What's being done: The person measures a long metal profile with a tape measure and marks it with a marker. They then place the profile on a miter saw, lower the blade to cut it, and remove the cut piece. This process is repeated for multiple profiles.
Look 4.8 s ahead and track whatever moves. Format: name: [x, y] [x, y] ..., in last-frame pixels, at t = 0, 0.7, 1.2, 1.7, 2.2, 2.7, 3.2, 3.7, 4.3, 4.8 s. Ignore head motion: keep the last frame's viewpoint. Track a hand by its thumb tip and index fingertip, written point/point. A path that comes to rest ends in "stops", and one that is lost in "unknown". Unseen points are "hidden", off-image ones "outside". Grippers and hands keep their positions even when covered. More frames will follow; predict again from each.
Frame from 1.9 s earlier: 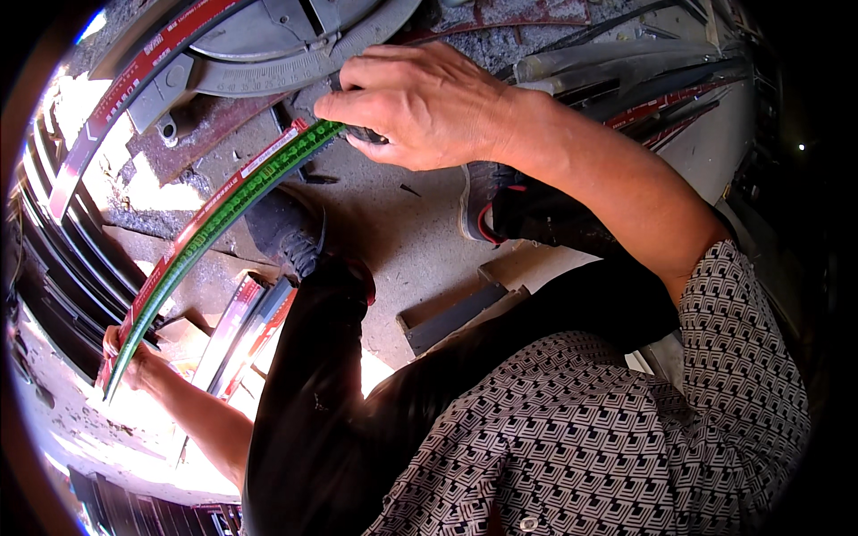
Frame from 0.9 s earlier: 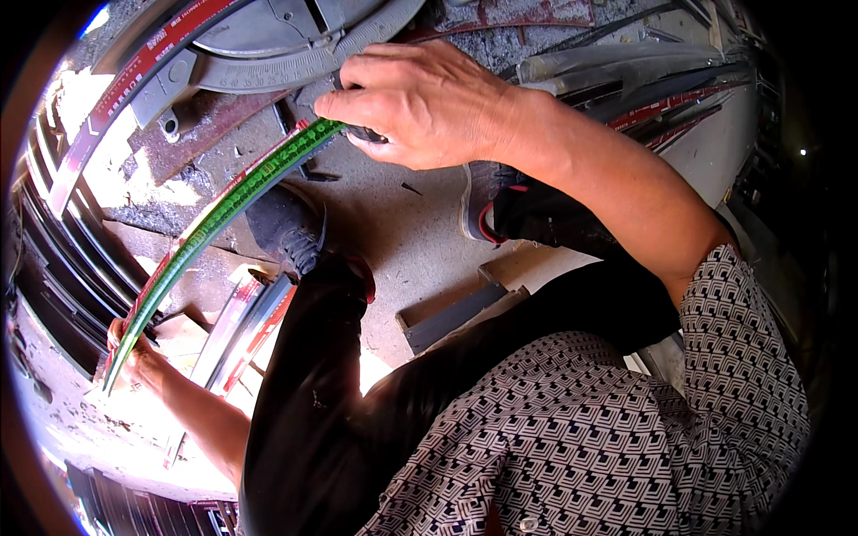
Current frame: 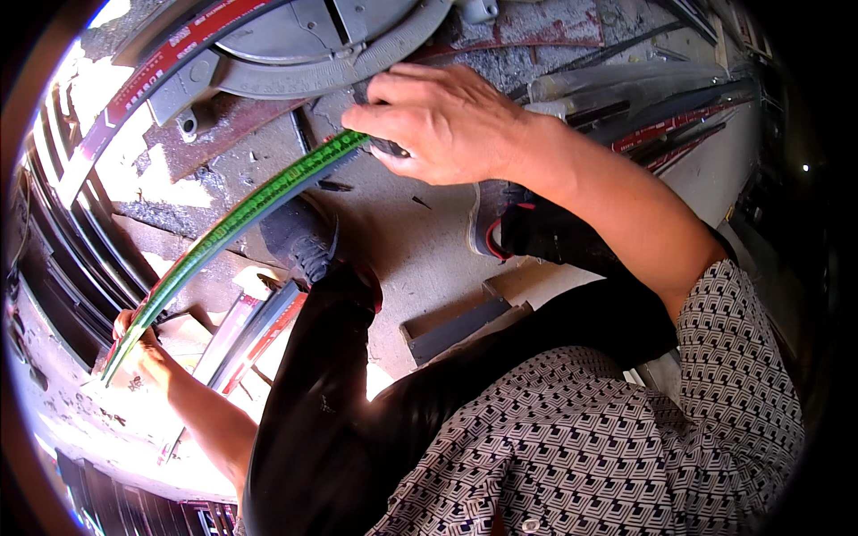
green tape measure with black case: [241, 217] [209, 237] [208, 184] [213, 177] [196, 148] [234, 39] [230, 30] [230, 32] [247, 54] [250, 57]
shorter metal profile with red film: [221, 244] [225, 250] [217, 248] [194, 271] [200, 278] [160, 268] stops
long metal profile with red film: [181, 44] [181, 44] [181, 44] [181, 44] [181, 44] [163, 52] [189, 29] [184, 36] [221, 53] [228, 55]
left hand: [113, 337]/[117, 337] [116, 317]/[129, 321] [134, 355]/[141, 323] [156, 344]/[147, 346] [139, 380]/[151, 388] [151, 127]/[112, 90] [135, 108]/[133, 89] [123, 125]/[124, 101] [104, 204]/[95, 173] [92, 221]/[82, 191]
right hand: [389, 143]/[359, 115] [399, 138]/[378, 113] [427, 110]/[403, 87] [435, 111]/[409, 86] [443, 68]/[421, 41] outside outside outside outside outside

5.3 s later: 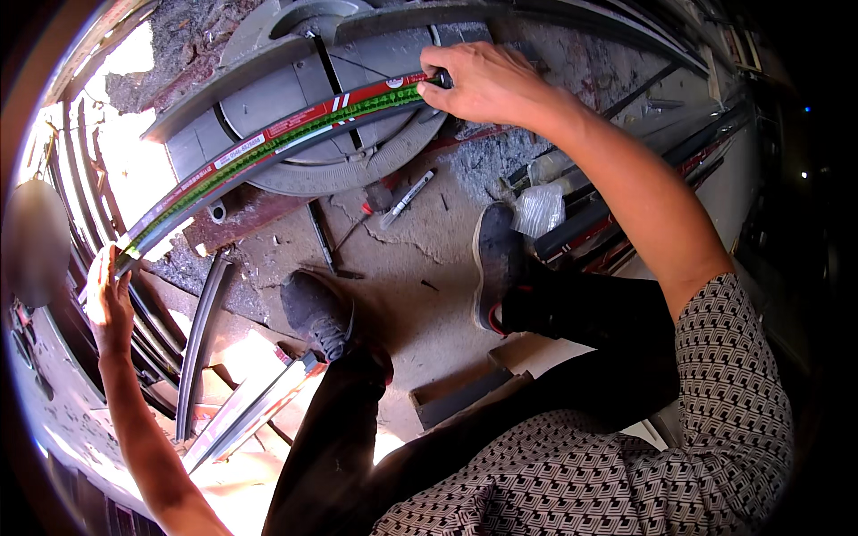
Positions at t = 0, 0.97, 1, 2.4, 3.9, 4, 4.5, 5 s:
green tape measure with black case: [275, 146] [277, 145] [276, 145] [253, 158] [272, 148] [273, 148] [263, 153] [264, 153]
long metal profile with red film: [255, 142] [263, 135] [263, 135] [253, 143] [269, 132] [269, 131] [257, 140] [260, 138]
white marker pen: [409, 197] [409, 197] [409, 197] [409, 197] [463, 131] [451, 130] [502, 80] [415, 56]
left hand: [119, 274]/[111, 247] [121, 271]/[110, 237] [123, 270]/[111, 235] [400, 152]/[380, 95] [402, 155]/[377, 96] [409, 153]/[379, 94] [402, 159]/[379, 94] [403, 159]/[381, 95]
right hand: [428, 89]/[441, 71] [414, 90]/[434, 68] [414, 90]/[433, 68] [408, 88]/[425, 63] [455, 128]/[457, 132] [435, 132]/[441, 130] [470, 81]/[474, 80] [400, 68]/[401, 57]

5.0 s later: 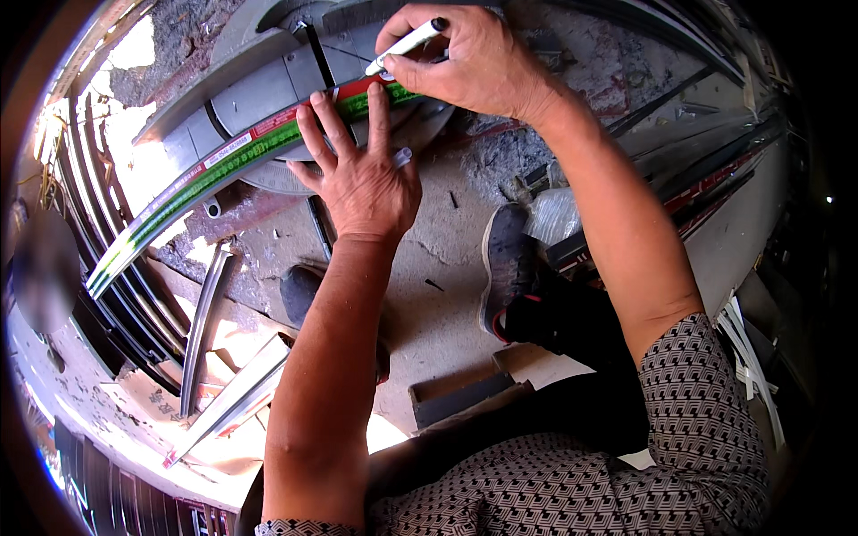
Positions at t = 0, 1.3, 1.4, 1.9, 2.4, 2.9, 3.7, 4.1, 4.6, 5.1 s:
white marker pen: [406, 46] [401, 60] [401, 60] [399, 61] [399, 63] [401, 57] [400, 58] [400, 54] [487, 102] [460, 144]
right hand: [392, 60]/[393, 47] [393, 75]/[393, 63] [392, 77]/[393, 64] [388, 83]/[385, 64] [386, 88]/[383, 70] [388, 79]/[383, 63] [390, 78]/[385, 61] [387, 73]/[384, 57] [452, 114]/[457, 104] [434, 155]/[438, 145]

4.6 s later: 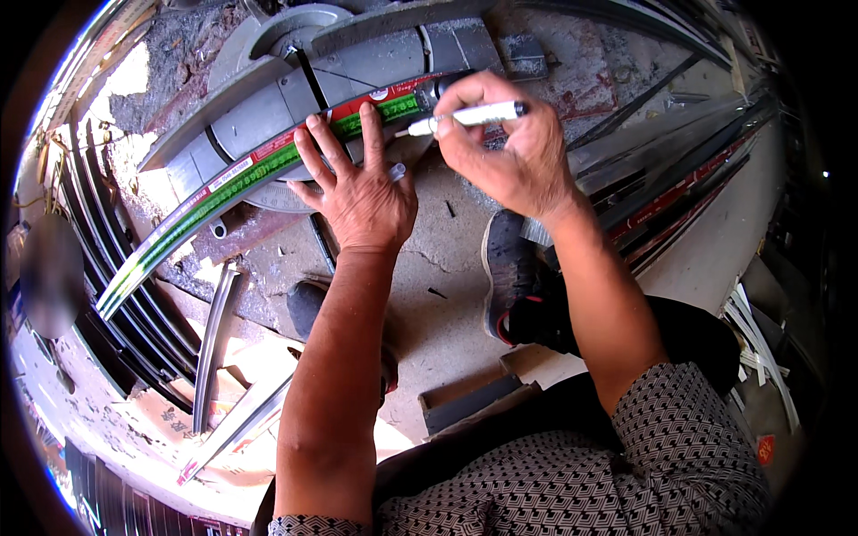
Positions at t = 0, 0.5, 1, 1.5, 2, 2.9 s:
green tape measure with black case: [261, 170] [263, 168] [261, 171] [250, 180] [238, 191] [344, 302]
long metal profile with red film: [251, 159] [252, 158] [251, 159] [245, 164] [240, 168] [267, 173]
white marker pen: [466, 117] [446, 157] [424, 151] [478, 174] [421, 200] [421, 200]
right hand: [439, 128]/[442, 118] [426, 168]/[429, 158] [403, 164]/[411, 160] [455, 168]/[457, 184] [429, 118]/[432, 71] [430, 264]/[425, 238]

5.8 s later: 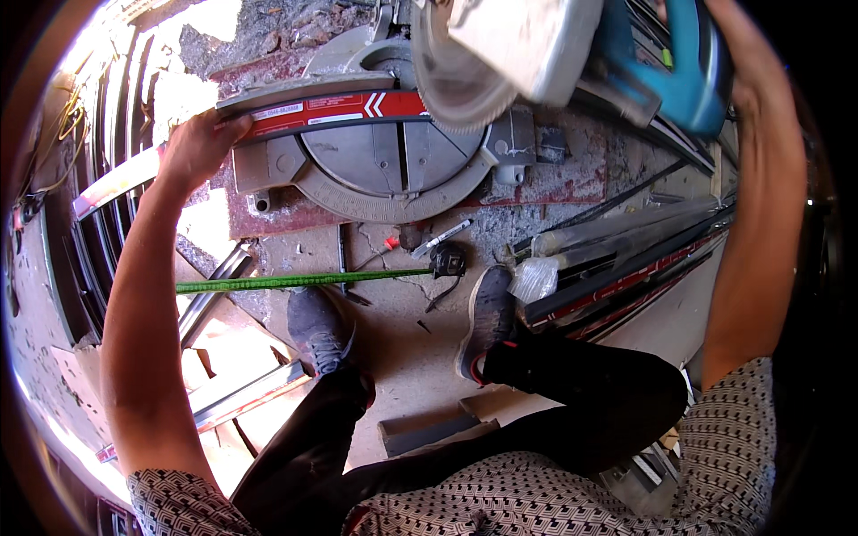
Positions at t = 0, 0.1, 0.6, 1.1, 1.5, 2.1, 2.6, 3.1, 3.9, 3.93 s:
long metal profile with red film: [298, 115] [285, 128] [295, 118] [296, 117] [296, 117] [296, 118] [295, 118] [296, 119] [252, 130] [247, 132]
miter saw with teal handle: [536, 47] [504, 75] [490, 115] [490, 119] [498, 105] [484, 115] [483, 117] [480, 116] [500, 90] [500, 82]
left hand: [251, 121]/[236, 123] [243, 129]/[227, 132] [245, 125]/[223, 132] [246, 123]/[225, 131] [246, 125]/[224, 134] [246, 126]/[221, 136] [245, 126]/[222, 134] [247, 122]/[222, 138] [240, 124]/[225, 133] [241, 123]/[229, 132]

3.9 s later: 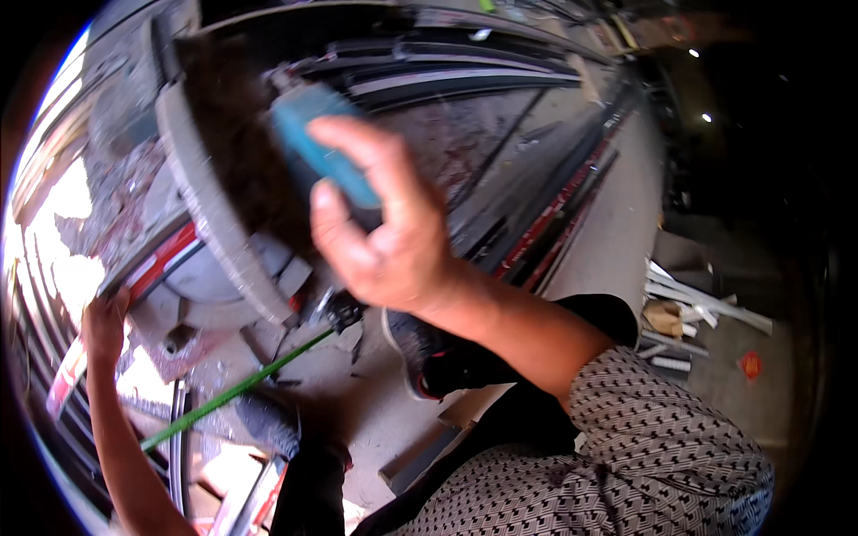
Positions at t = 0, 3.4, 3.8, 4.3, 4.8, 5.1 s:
long metal profile with red film: [131, 291] [212, 516] stops
miter saw with teal handle: [248, 174] [189, 107] [163, 109] stops
short red profile offcut: hidden [256, 195] [256, 195] [253, 197] [386, 87] outside
left hand: [124, 286]/[120, 295] [201, 519]/[194, 504] [224, 513]/[208, 504] [284, 494]/[280, 487] [267, 443]/[267, 436] [262, 444]/[262, 437]

